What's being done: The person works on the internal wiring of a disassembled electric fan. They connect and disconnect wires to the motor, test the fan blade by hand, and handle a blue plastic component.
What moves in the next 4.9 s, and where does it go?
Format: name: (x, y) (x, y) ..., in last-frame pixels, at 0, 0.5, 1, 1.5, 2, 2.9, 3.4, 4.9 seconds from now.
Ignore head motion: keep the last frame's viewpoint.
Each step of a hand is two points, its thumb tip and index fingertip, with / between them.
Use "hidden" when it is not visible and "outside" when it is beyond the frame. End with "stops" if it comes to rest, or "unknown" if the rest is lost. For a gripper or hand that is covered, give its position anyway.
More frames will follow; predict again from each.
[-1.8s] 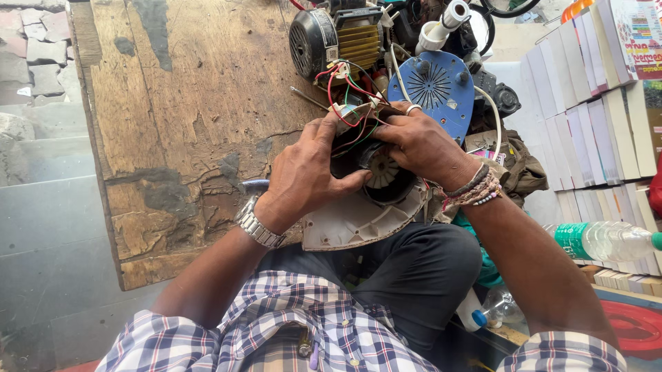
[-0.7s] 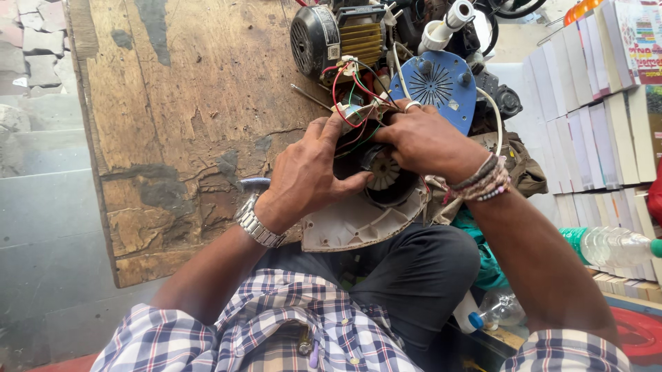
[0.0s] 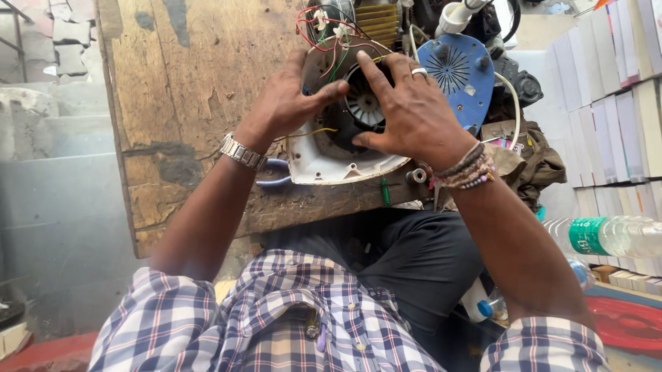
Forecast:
white appliance housing with motor: (350, 119) (350, 117) (349, 120) (349, 120) (347, 119) (363, 129) (368, 126) (342, 123)
knotted white power cord: (414, 43) (414, 43) (414, 43) (414, 43) (414, 43) (414, 43) (414, 43) (435, 97)
left hand: (342, 93)/(307, 52) (337, 77)/(316, 51) (335, 75)/(314, 54) (331, 76)/(316, 56) (335, 74)/(316, 52) (313, 83)/(313, 62) (322, 87)/(325, 75) (396, 121)/(393, 57)
right hand: (361, 145)/(367, 53) (372, 140)/(349, 68) (361, 140)/(343, 62) (353, 147)/(342, 70) (354, 145)/(340, 73) (351, 131)/(354, 61) (345, 131)/(337, 69) (424, 90)/(420, 75)

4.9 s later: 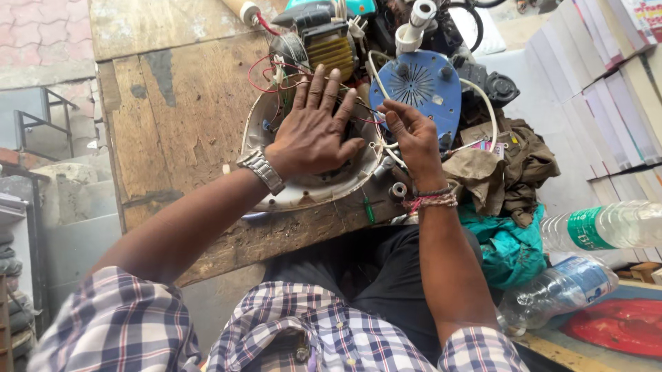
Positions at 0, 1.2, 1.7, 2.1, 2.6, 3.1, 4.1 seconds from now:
colored wires with white connectors: (284, 72) (305, 77) (307, 79) (303, 85) (305, 81) (302, 78) (302, 83)
left hand: (364, 140)/(352, 83) (300, 121)/(283, 81) (310, 117)/(291, 82) (317, 134)/(286, 88) (312, 125)/(288, 89) (320, 114)/(294, 75) (311, 123)/(297, 82)
right hand: (384, 107)/(381, 94) (348, 132)/(355, 96) (356, 130)/(362, 103) (353, 139)/(356, 99) (355, 135)/(356, 101) (354, 130)/(358, 97) (351, 137)/(355, 102)

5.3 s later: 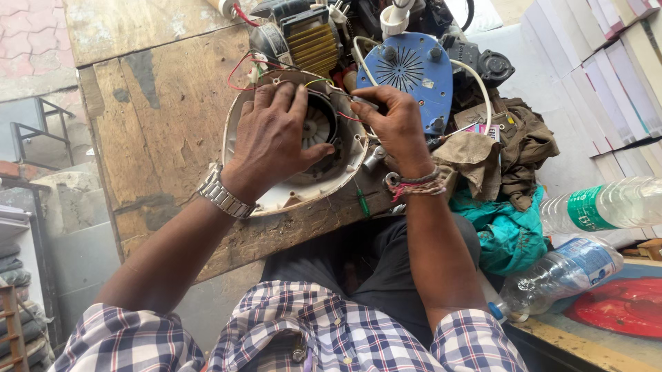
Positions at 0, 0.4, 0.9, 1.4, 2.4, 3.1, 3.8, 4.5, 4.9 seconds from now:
white appliance housing with motor: (296, 145) (293, 137) (279, 130) (289, 136) (291, 146) stops
knotted white power cord: (368, 103) (358, 94) (358, 129) (359, 73) (380, 81) (376, 85) (372, 89) (370, 129) (370, 121)
colored wires with white connectors: (274, 70) (273, 63) (287, 53) (291, 53) (283, 65) (298, 62) (276, 72) (281, 79) (286, 71)
left hand: (329, 154)/(298, 85) (321, 159)/(312, 127) (297, 158)/(304, 112) (317, 161)/(307, 116) (367, 125)/(376, 110) (304, 74)/(295, 70) (258, 122)/(256, 114) (259, 116)/(259, 107) (283, 112)/(278, 100)
right hand: (352, 105)/(354, 94) (347, 96)/(351, 94) (353, 124)/(338, 85) (353, 91)/(360, 49) (387, 87)/(390, 81) (380, 91)/(385, 83) (380, 96)/(383, 84) (383, 127)/(379, 120) (363, 90)/(364, 84)

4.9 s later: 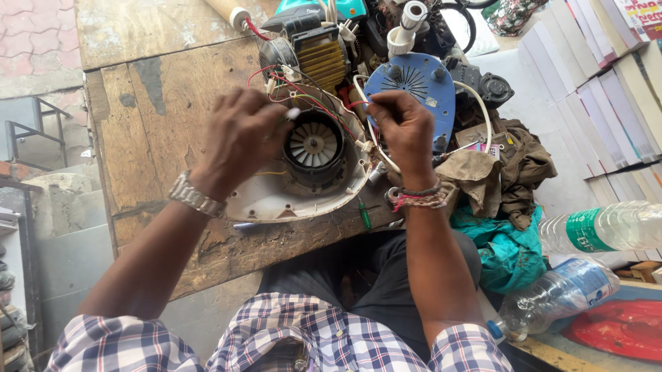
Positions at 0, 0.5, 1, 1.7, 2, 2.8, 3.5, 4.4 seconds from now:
white appliance housing with motor: (300, 155) (300, 155) (300, 155) (300, 155) (300, 155) (300, 155) (300, 155) (327, 159)
knotted white power cord: (374, 136) (374, 136) (374, 136) (380, 112) (376, 116) (381, 112) (367, 149) (367, 109)
colored wires with white connectors: (295, 85) (299, 84) (310, 90) (298, 92) (284, 98) (288, 94) (282, 98) (265, 108)
left hand: (290, 124)/(286, 112) (328, 121)/(327, 102) (301, 102)/(300, 94) (283, 98)/(279, 92) (267, 131)/(263, 125) (235, 127)/(237, 115) (244, 138)/(248, 120) (310, 204)/(290, 163)
right hand: (369, 106)/(371, 100) (344, 108)/(338, 94) (337, 134)/(343, 103) (373, 120)/(382, 104) (366, 118)/(376, 111) (383, 125)/(384, 103) (374, 156)/(378, 148) (320, 186)/(300, 166)

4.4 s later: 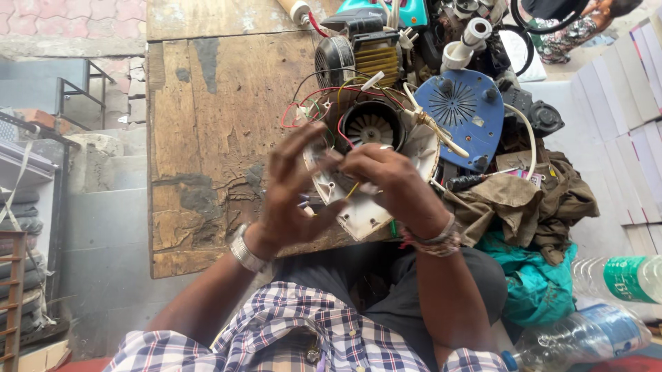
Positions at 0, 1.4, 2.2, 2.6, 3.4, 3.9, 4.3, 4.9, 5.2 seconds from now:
colored wires with white connectors: (323, 101) (348, 89) (343, 91) (336, 87) (335, 89) stops
left hand: (349, 201)/(337, 159) (330, 73)/(332, 44) (371, 25)/outside (228, 29)/(228, 24) (334, 139)/(333, 132) (335, 141)/(338, 137) (327, 132)/(327, 131) (292, 141)/(293, 135) (316, 155)/(317, 140)
right hand: (357, 186)/(342, 164) (436, 116)/(440, 107) (415, 133)/(438, 93) (405, 144)/(406, 131) (365, 152)/(369, 121) (347, 150)/(348, 135) (359, 146)/(367, 117) (398, 154)/(406, 140) (393, 135)/(391, 125)

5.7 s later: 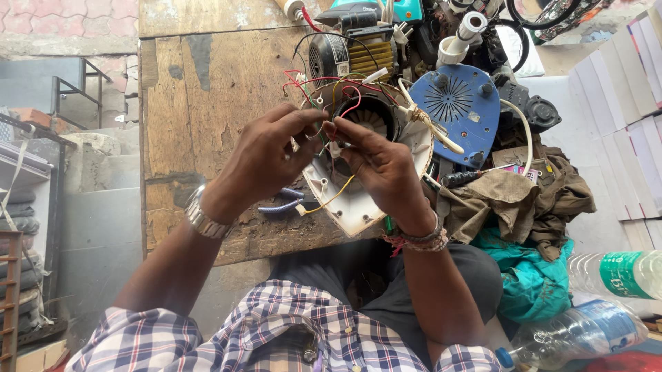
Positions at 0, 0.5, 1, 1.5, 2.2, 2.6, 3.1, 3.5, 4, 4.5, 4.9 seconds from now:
left hand: (324, 141)/(329, 115) (294, 117)/(298, 89) (290, 119)/(298, 111) (298, 124)/(306, 103) (316, 149)/(320, 131) (316, 142)/(322, 130) (317, 139)/(325, 128) (302, 114)/(304, 114) (297, 105)/(292, 116) (299, 103)/(297, 108) (297, 104)/(297, 103)
right hand: (343, 155)/(337, 117) (340, 155)/(325, 121) (331, 175)/(329, 169) (322, 166)/(314, 134) (326, 145)/(330, 131) (327, 146)/(331, 134) (328, 147)/(332, 136) (330, 152)/(332, 136) (332, 157)/(333, 141) stops

